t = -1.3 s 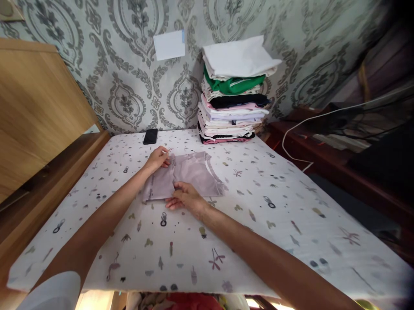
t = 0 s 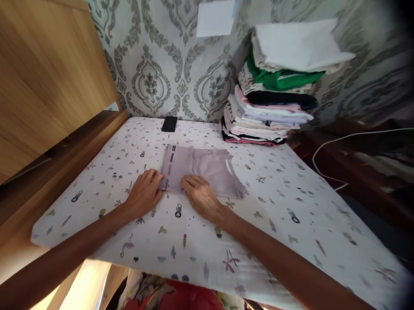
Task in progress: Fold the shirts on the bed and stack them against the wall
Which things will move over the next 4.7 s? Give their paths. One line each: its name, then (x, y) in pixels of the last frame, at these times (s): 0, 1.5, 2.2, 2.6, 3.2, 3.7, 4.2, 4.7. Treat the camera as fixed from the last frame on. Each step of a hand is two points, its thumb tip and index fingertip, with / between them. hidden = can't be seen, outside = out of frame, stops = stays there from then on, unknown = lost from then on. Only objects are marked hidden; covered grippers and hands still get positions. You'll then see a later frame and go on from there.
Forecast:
light purple printed shirt: (199, 171) (202, 172) (211, 171) (222, 176) (223, 173) (222, 174) (219, 172) (216, 174)
left hand: (157, 188)/(163, 180) (169, 148)/(171, 144) (184, 143)/(177, 141) (235, 151)/(232, 149) (235, 165)/(233, 155) (242, 164)/(238, 152) (230, 208)/(234, 208) (207, 145)/(208, 143)
right hand: (188, 188)/(181, 190) (173, 169)/(181, 157) (186, 181)/(182, 176) (235, 186)/(237, 183) (245, 189)/(247, 183) (267, 185)/(263, 179) (221, 158)/(216, 151) (212, 156)/(214, 149)

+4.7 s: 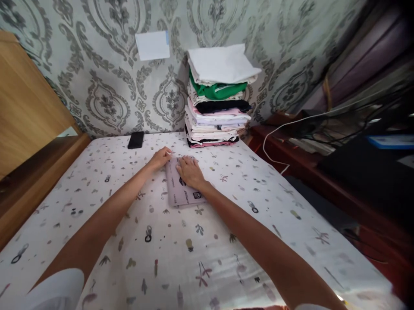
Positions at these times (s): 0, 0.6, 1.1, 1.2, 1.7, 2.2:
left hand: (171, 157)/(173, 155) (175, 158)/(172, 159) (170, 204)/(166, 207) (171, 210)/(167, 212) (171, 206)/(168, 214) (174, 195)/(166, 198)

